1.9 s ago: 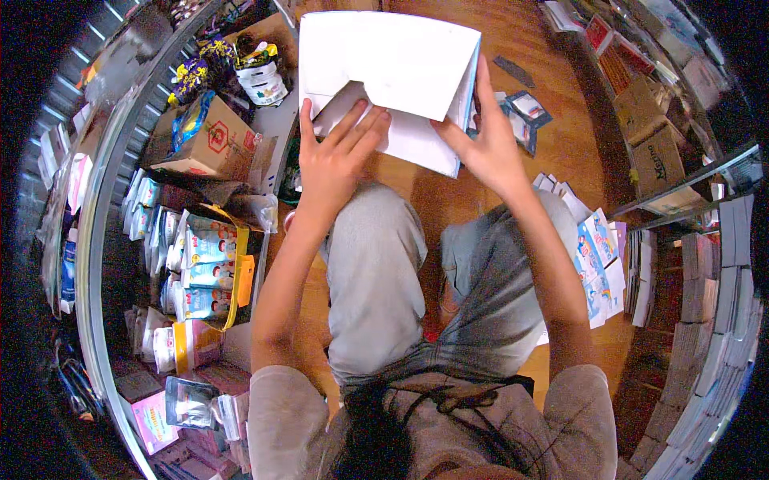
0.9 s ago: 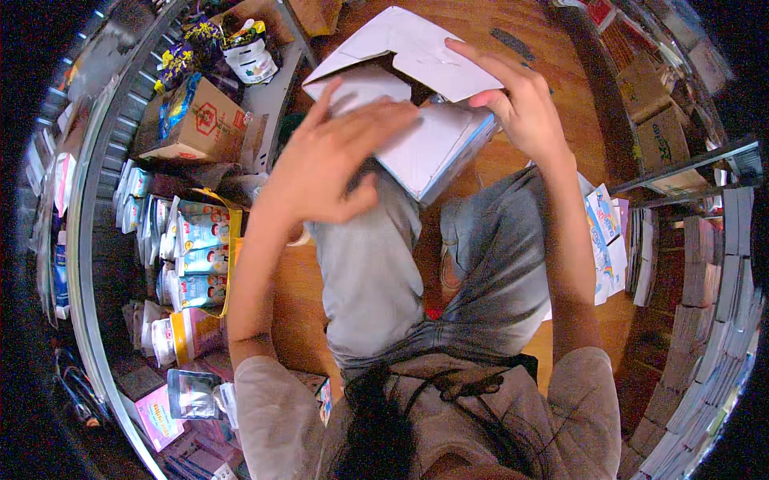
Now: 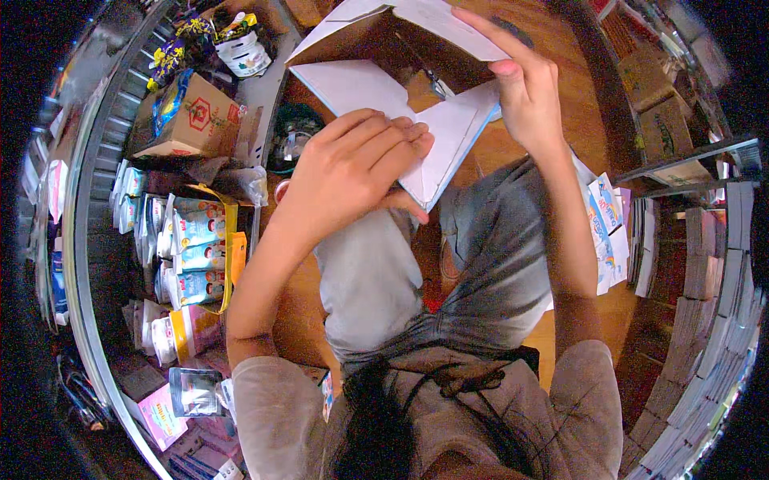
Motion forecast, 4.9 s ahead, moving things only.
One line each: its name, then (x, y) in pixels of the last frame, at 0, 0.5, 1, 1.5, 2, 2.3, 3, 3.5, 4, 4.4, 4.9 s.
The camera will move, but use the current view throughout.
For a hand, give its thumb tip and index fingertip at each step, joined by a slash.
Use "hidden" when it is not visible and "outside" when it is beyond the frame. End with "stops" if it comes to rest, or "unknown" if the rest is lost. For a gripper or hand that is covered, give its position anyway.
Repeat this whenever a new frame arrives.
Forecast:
light blue Umino carton: (402, 96) (408, 92) (397, 82) (440, 94) (461, 96) (463, 99) (457, 30) (570, 94) (604, 231) (592, 250) (592, 250)
left hand: (409, 202)/(421, 138) (385, 185)/(416, 123) (367, 143)/(400, 118) (402, 170)/(432, 147) (394, 122)/(411, 46) (462, 125)/(427, 32) (425, 90)/(443, 22) (487, 157)/(530, 139) (419, 138)/(452, 127) (337, 120)/(358, 109) (219, 393)/(208, 387)
right hand: (492, 44)/(471, 6) (475, 71)/(469, 22) (467, 106)/(464, 14) (472, 70)/outside (471, 62)/(511, 3) (473, 64)/(494, 27) (547, 127)/(516, 42) (653, 147)/(655, 128) (602, 267)/(587, 264) (575, 246)/(561, 255) (598, 135)/(585, 132)

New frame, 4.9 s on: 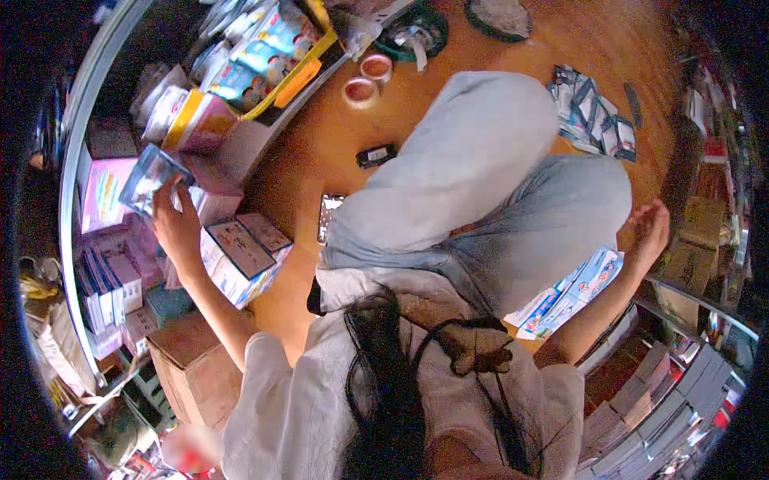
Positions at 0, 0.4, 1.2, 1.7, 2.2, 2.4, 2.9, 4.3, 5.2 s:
white and blue "Thank you" box: (234, 259) (234, 259) (230, 250) (254, 197) (398, 44) (449, 56) (506, 84) (533, 101) (528, 102)
red-handled scissors: hidden hidden hidden hidden hidden hidden (565, 137) (518, 198) (530, 188)
left hand: (182, 194)/(175, 181) (238, 245)/(201, 249) (225, 249)/(198, 245) (229, 208)/(218, 190) (371, 66)/(375, 21) (438, 69)/(463, 49) (516, 98)/(522, 81) (486, 93)/(485, 73) (483, 88)/(479, 71)
right hand: (661, 210)/(653, 201) (647, 171)/(641, 166) (648, 182)/(641, 177) (649, 183)/(641, 178) (646, 198)/(639, 197) (646, 195)/(639, 195) (659, 209)/(646, 205) (518, 195)/(530, 188) (552, 176)/(541, 181)

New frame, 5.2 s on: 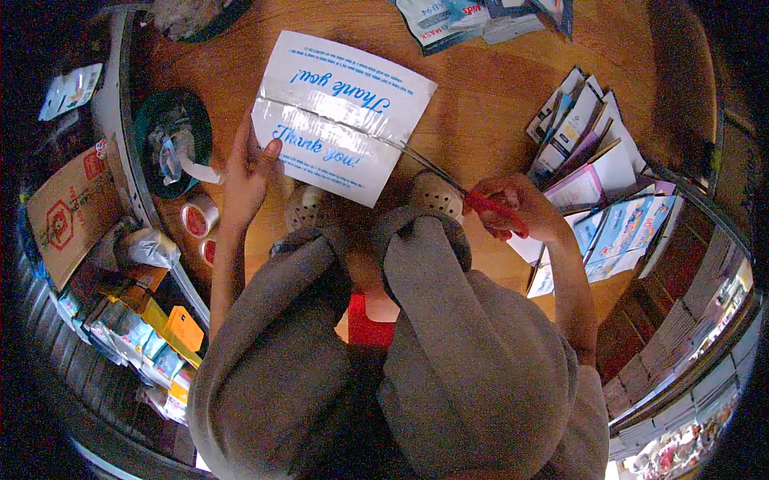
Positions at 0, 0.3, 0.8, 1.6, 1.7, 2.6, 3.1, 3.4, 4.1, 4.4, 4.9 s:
red-handled scissors: (466, 196) (463, 188) (447, 178) (472, 190) (473, 187) (468, 184) (436, 163) (432, 154) (420, 143) (434, 128) (427, 134)
left hand: (278, 142)/(255, 114) (278, 143)/(254, 114) (280, 142)/(255, 112) (280, 143)/(256, 112) (280, 143)/(256, 112) (278, 143)/(254, 115) (279, 141)/(255, 108) (280, 141)/(256, 107) (280, 140)/(256, 109) (287, 137)/(262, 99) (291, 137)/(265, 102)
right hand: (479, 219)/(470, 213) (462, 205)/(471, 207) (450, 196)/(454, 191) (474, 210)/(478, 207) (477, 198)/(477, 203) (469, 210)/(476, 203) (450, 190)/(442, 176) (445, 180)/(431, 152) (416, 163)/(419, 150) (419, 154)/(420, 144) (415, 149)/(410, 141)

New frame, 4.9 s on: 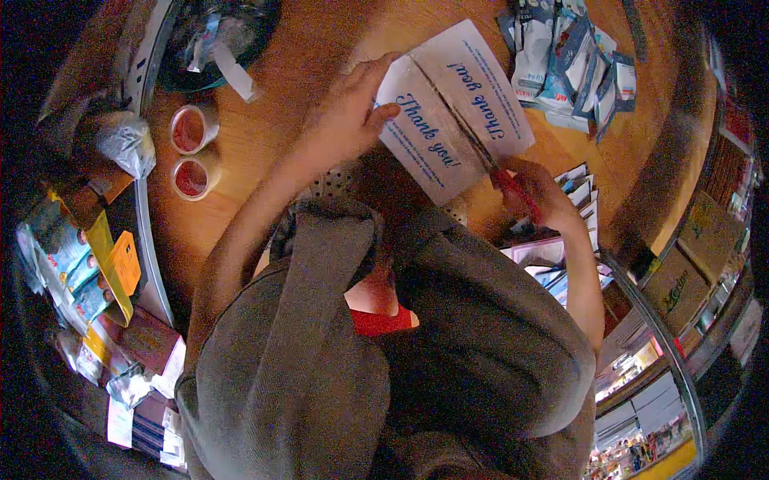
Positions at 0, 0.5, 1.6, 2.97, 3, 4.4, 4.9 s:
white and blue "Thank you" box: (452, 113) (455, 129) (451, 122) (434, 118) (436, 120) (393, 131) (386, 121)
red-handled scissors: (496, 173) (484, 130) (484, 126) (501, 200) (502, 201) (484, 195) (463, 217)
left hand: (392, 106)/(391, 58) (406, 119)/(413, 71) (403, 114)/(408, 65) (445, 126)/(437, 116) (447, 126)/(439, 116) (407, 114)/(449, 60) (377, 122)/(436, 60)
right hand: (506, 188)/(495, 176) (481, 146)/(472, 138) (461, 135)/(473, 153) (506, 213)/(514, 182) (504, 210)/(512, 182) (490, 207)/(502, 180) (480, 226)/(442, 233)

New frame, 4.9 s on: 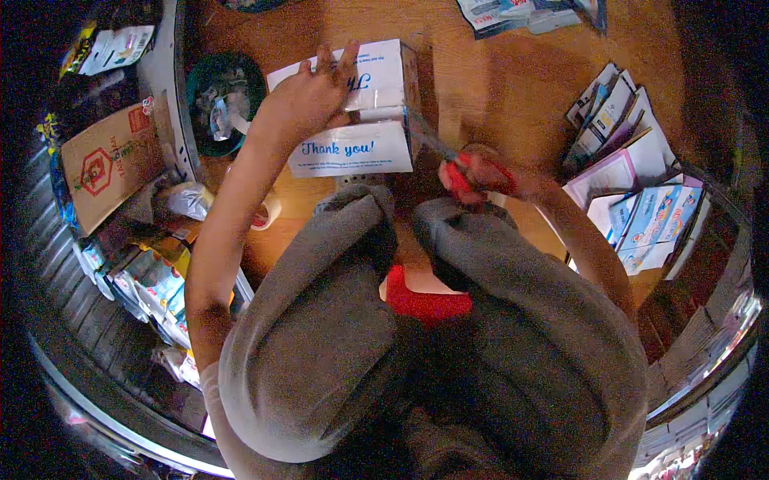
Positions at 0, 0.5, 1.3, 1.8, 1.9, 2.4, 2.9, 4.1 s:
white and blue "Thank you" box: (348, 110) (343, 112) (340, 114) (338, 105) (330, 96) (324, 87) (328, 79) (338, 78)
red-handled scissors: (457, 160) (437, 140) (439, 139) (463, 119) (452, 128) (407, 135) (403, 142) (405, 116)
left hand: (348, 115)/(351, 44) (329, 127)/(333, 52) (325, 128)/(328, 52) (315, 102)/(305, 44) (311, 86)/(286, 39) (299, 72)/(276, 55) (311, 64)/(285, 75) (299, 57)/(280, 72)
right hand: (470, 160)/(452, 184) (471, 126)/(427, 169) (462, 134)/(429, 172) (472, 126)/(457, 152) (455, 143)/(448, 154) (403, 175)/(422, 149) (400, 142)/(401, 116) (419, 116)/(411, 105)

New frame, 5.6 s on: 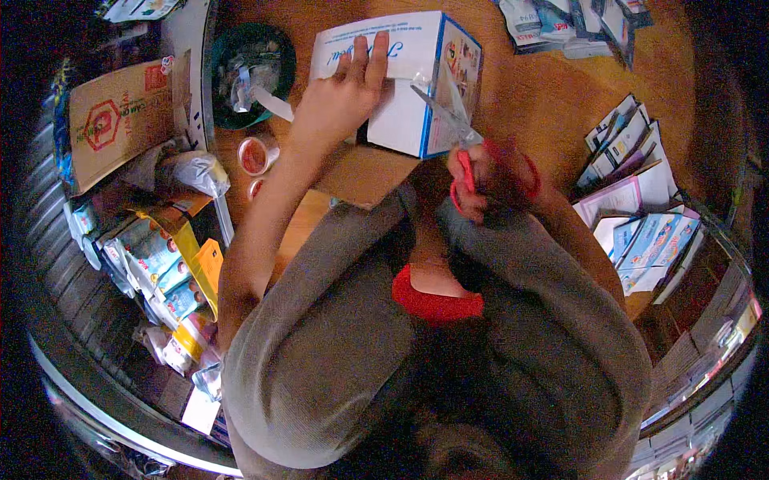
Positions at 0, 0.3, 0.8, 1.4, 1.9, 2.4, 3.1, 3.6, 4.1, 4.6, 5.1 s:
white and blue "Thank you" box: (390, 96) (394, 100) (398, 102) (403, 106) (398, 107) (399, 104) (406, 103) (418, 100) (432, 97) stops
red-handled scissors: (471, 139) (473, 138) (480, 141) (543, 171) (535, 161) stops
left hand: (362, 82)/(383, 34) (363, 93)/(375, 50) (361, 92)/(383, 47) (380, 91)/(403, 52) (377, 97)/(395, 55) (389, 105)/(400, 62) (435, 127)/(406, 61) (461, 129)/(430, 62) (468, 126)/(447, 64) stops
right hand: (501, 137)/(460, 177) (490, 138)/(458, 167) (502, 140)/(483, 178) (541, 172)/(546, 144) (533, 165)/(535, 154) (464, 109)/(469, 99) (468, 101)/(469, 107) (493, 99)/(487, 101) (504, 96)/(495, 103) (490, 94)/(484, 96) (507, 93)/(489, 92)

